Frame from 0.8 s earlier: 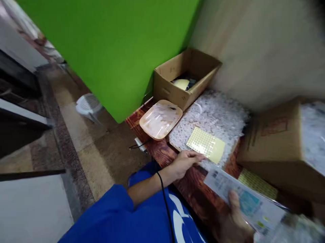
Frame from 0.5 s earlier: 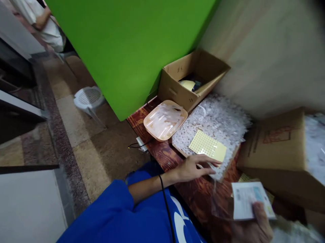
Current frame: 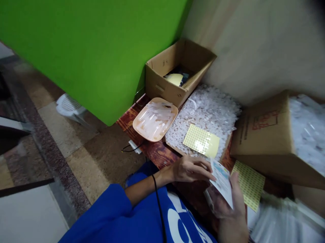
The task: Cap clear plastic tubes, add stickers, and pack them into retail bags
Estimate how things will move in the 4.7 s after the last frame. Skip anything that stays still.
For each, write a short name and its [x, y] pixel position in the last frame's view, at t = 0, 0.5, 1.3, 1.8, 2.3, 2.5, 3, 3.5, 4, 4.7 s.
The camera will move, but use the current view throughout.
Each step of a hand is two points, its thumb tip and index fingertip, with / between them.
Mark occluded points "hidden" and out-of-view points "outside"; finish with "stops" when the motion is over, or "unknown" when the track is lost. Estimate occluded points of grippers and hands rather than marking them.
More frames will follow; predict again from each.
clear retail bag with printed card: [221, 182] [205, 157] [206, 160] [205, 167] [202, 169] [202, 168] [202, 168] [201, 169] [202, 170] [206, 173]
left hand: [209, 180]/[213, 181] [190, 163]/[198, 160] [189, 168]/[193, 168] [192, 174]/[187, 174] [192, 177]/[187, 177] [191, 177]/[187, 177] [191, 177]/[186, 177] [192, 176]/[185, 177] [195, 174]/[186, 180] [204, 182]/[194, 179]
right hand: [231, 170]/[210, 167] [211, 180]/[215, 173] [214, 180]/[210, 177] [208, 189]/[207, 189] [209, 187]/[204, 191] [209, 186]/[204, 190] [210, 184]/[205, 191] [209, 184]/[205, 192] [212, 182]/[207, 194] [215, 188]/[210, 185]

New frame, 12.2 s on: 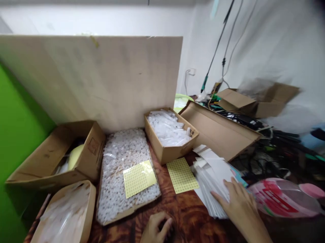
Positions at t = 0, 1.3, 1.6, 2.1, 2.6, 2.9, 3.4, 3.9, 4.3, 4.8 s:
stack of retail bags: [217, 181] [223, 193] [223, 195] [222, 195] [222, 194] [219, 187] stops
clear plastic tube: hidden hidden hidden hidden hidden hidden hidden [148, 181] [149, 190] [150, 190]
right hand: [213, 187]/[220, 181] [250, 217]/[265, 215] [240, 200]/[255, 202] unknown

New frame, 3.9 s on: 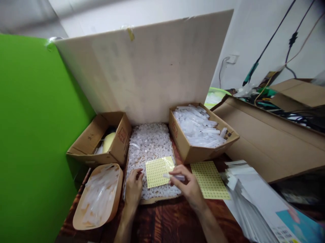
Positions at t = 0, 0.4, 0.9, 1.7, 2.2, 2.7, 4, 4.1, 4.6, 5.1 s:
clear plastic tube: [175, 177] [173, 185] [174, 186] [178, 179] [183, 182] hidden [184, 183] [185, 183] [187, 187] [186, 184]
left hand: [144, 175]/[145, 172] [162, 182]/[163, 181] [165, 182]/[163, 181] [154, 160]/[156, 159] [155, 156]/[155, 155] [161, 170]/[162, 167] [174, 183]/[174, 182] [172, 179]/[174, 192] [177, 185]/[177, 194] [177, 186]/[180, 187]
right hand: [172, 176]/[172, 174] [170, 185]/[170, 183] [172, 183]/[173, 184] [173, 176]/[175, 177] [179, 180]/[180, 180] [193, 179]/[185, 178] [182, 179]/[183, 181] [182, 181]/[182, 182] [182, 185]/[185, 185] [180, 183]/[184, 180]

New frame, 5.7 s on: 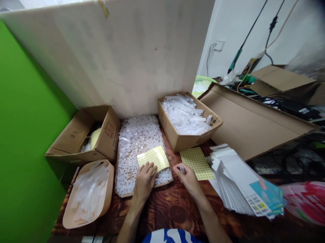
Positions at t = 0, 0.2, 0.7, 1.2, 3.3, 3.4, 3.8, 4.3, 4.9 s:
retail bag with white and teal card: hidden hidden hidden hidden [177, 196] [169, 204] [156, 209] [149, 206] [150, 180]
clear plastic tube: [182, 169] [178, 168] [179, 169] [178, 166] [193, 173] [187, 174] [165, 177] hidden hidden
glossy yellow sticker sheet: [153, 160] [154, 161] [159, 171] [160, 160] [154, 158] stops
left hand: [155, 172]/[158, 168] [153, 174]/[157, 169] [154, 186]/[161, 184] [100, 179]/[102, 176] [178, 167]/[170, 160] [172, 173]/[164, 166] [159, 175]/[157, 172] [144, 173]/[147, 170] [104, 180]/[103, 180]
right hand: [173, 167]/[174, 171] [171, 163]/[170, 169] [167, 169]/[167, 165] [172, 161]/[173, 162] [194, 178]/[190, 176] unknown

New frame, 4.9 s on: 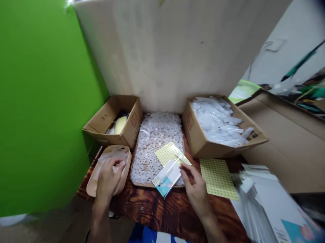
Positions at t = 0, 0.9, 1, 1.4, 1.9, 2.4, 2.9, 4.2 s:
retail bag with white and teal card: [168, 178] [169, 178] [172, 187] [174, 191] [176, 190] [186, 188] [188, 212] [200, 204]
left hand: [124, 163]/[123, 164] [170, 181]/[168, 173] [171, 190]/[171, 179] [172, 181]/[175, 181] [176, 179]/[177, 179] [188, 187]/[193, 177] [187, 176]/[191, 178] [120, 119]/[121, 121]
right hand: [182, 172]/[181, 165] [204, 175]/[211, 169] [210, 175]/[217, 170] [201, 182]/[186, 181] [199, 178]/[185, 180] [191, 169]/[185, 170] [184, 178]/[176, 177] [205, 172]/[198, 168]

